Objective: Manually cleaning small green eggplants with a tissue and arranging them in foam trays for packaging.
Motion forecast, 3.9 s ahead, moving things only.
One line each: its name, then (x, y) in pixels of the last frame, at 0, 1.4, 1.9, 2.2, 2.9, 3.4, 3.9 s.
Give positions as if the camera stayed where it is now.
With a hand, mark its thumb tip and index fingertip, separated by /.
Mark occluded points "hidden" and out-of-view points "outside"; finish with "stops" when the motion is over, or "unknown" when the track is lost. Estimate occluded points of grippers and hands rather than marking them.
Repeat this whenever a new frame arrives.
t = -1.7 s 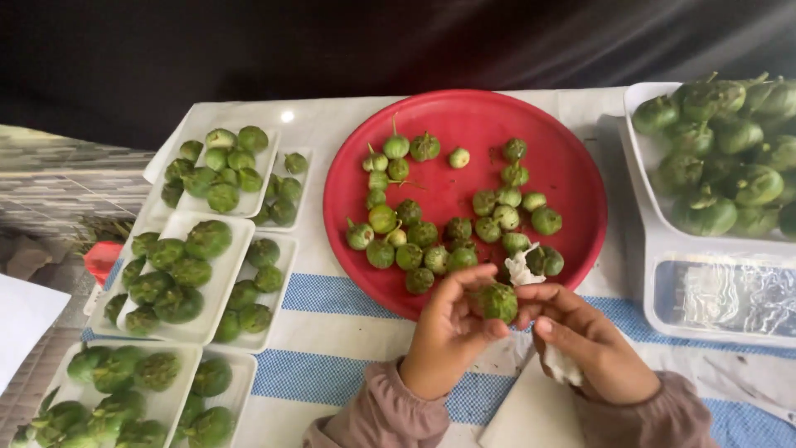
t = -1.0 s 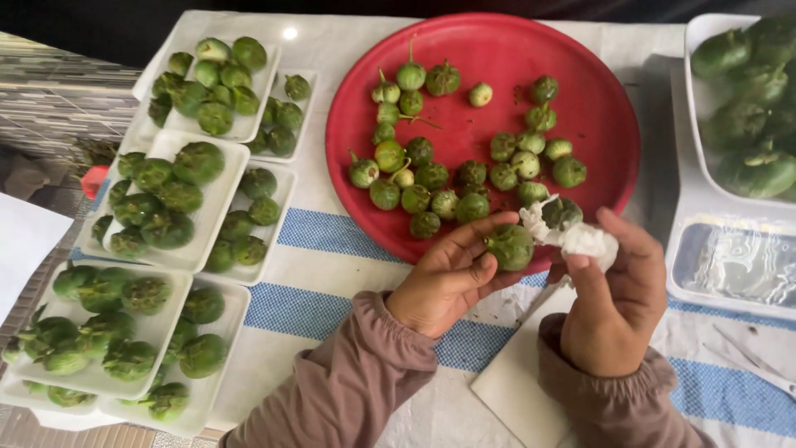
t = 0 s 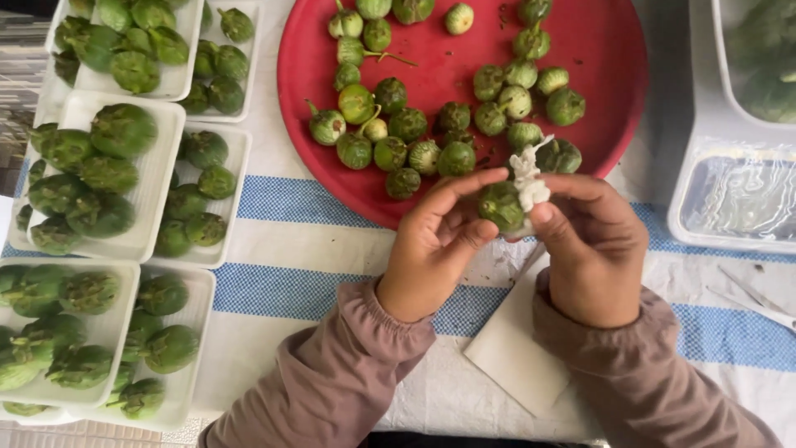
small round green eggplant: (501, 207) (500, 207) (496, 211) (508, 217) (502, 208) (502, 216) (518, 225)
crumpled white tissue: (532, 195) (526, 196) (511, 200) (524, 199) (520, 199) (517, 210) (537, 196)
left hand: (498, 226)/(500, 174) (500, 220)/(500, 184) (506, 221)/(501, 185) (518, 232)/(517, 196) (512, 225)/(497, 177) (509, 234)/(504, 187) (512, 241)/(520, 192)
right hand: (534, 209)/(538, 190) (524, 211)/(528, 191) (520, 213)/(518, 207) (539, 197)/(532, 192) (518, 214)/(522, 203) (521, 219)/(518, 212) (544, 205)/(542, 193)

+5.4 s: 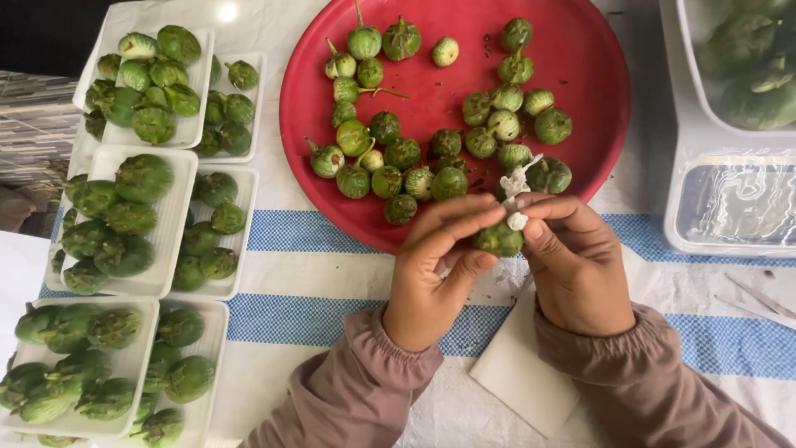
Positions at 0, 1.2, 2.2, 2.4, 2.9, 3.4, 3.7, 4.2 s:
small round green eggplant: (499, 235) (492, 218) (490, 228) (491, 227) (503, 243) (491, 229) (491, 230) (498, 230)
crumpled white tissue: (516, 220) (524, 225) (505, 233) (510, 230) (520, 232) (522, 230) (517, 234) (522, 219)
left hand: (491, 251)/(496, 211) (497, 249)/(482, 193) (501, 253)/(484, 206) (502, 256)/(488, 204) (507, 263)/(502, 214) (500, 249)/(483, 207) (496, 242)/(487, 212) (506, 254)/(483, 199)
right hand: (528, 228)/(528, 217) (513, 238)/(535, 195) (515, 235)/(508, 231) (512, 241)/(507, 238) (526, 229)/(525, 218) (505, 238)/(511, 203) (503, 238)/(500, 199) (523, 220)/(506, 200)

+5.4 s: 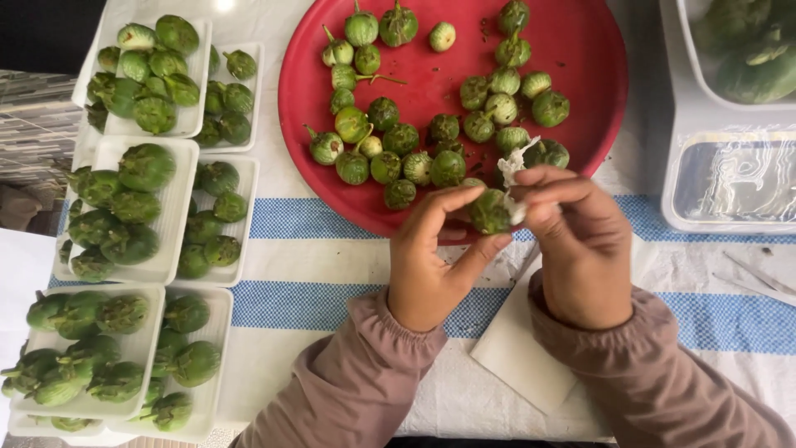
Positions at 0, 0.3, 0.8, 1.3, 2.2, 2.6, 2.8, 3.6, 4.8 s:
crumpled white tissue: (516, 212) (514, 214) (519, 209) (528, 202) (542, 207) (538, 211) (550, 198) (541, 195) (551, 200)
left hand: (503, 235)/(479, 188) (502, 240)/(489, 192) (483, 228)/(481, 177) (500, 237)/(483, 188) (497, 243)/(477, 179) (493, 238)/(485, 187) (498, 242)/(495, 189) (490, 233)/(495, 184) (502, 240)/(486, 184)
right hand: (527, 207)/(528, 205) (515, 212)/(518, 204) (515, 210)/(522, 201) (527, 204)/(534, 196) (530, 213)/(524, 196) (523, 213)/(525, 197) (544, 198)/(541, 181) (540, 198)/(519, 186) (542, 197)/(534, 191)

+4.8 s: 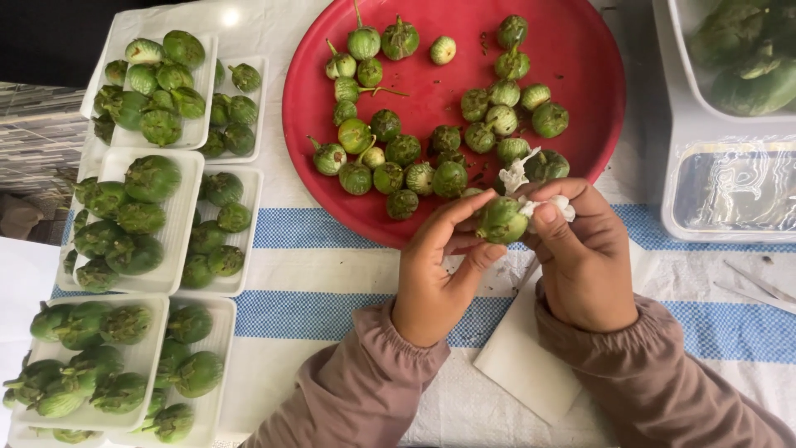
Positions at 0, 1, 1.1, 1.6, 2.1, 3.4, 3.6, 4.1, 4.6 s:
small round green eggplant: (502, 220) (498, 219) (498, 224) (475, 221) (487, 215) (493, 222) (500, 219) (519, 205) outside
crumpled white tissue: (551, 209) (548, 212) (539, 219) (504, 230) (505, 235) (469, 225) (477, 217) (437, 204) (429, 208)
left hand: (503, 248)/(488, 193) (492, 232)/(498, 196) (497, 234)/(501, 197) (502, 247)/(480, 198) (493, 244)/(485, 195) (458, 223)/(472, 197) (470, 230)/(476, 199) (427, 204)/(427, 186) (411, 201)/(423, 180)
right hand: (542, 206)/(535, 201) (533, 201)/(528, 199) (523, 206)/(522, 203) (520, 224)/(507, 203) (513, 234)/(516, 196) (500, 256)/(533, 207) (497, 256)/(529, 208) (521, 237)/(553, 190) outside

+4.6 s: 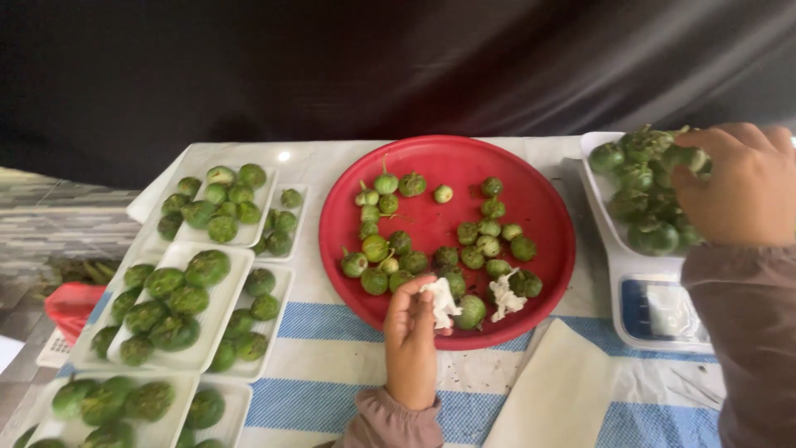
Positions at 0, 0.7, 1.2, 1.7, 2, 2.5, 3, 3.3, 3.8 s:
crumpled white tissue: (440, 302) (487, 325) (551, 311) (538, 300) (535, 298) (501, 315) (502, 306) (498, 298) (495, 298)
small round green eggplant: (400, 281) (400, 281) (400, 281) (421, 306) (485, 309) (489, 321) (494, 317) (507, 319) (499, 320)
left hand: (427, 296)/(435, 281) (500, 332)/(486, 309) (414, 282)/(412, 260) (414, 273)/(413, 268) (466, 301)/(467, 295) (480, 317)/(481, 309) (486, 317)/(482, 306) (494, 320)/(479, 326) (480, 316)/(478, 352)
right hand: (679, 168)/(677, 144) (509, 353)/(500, 288) (567, 291)/(564, 294) (567, 290)/(557, 289) (565, 303)/(551, 294) (500, 338)/(500, 292) (512, 322)/(508, 291) (528, 314)/(514, 298) (534, 310)/(519, 302)

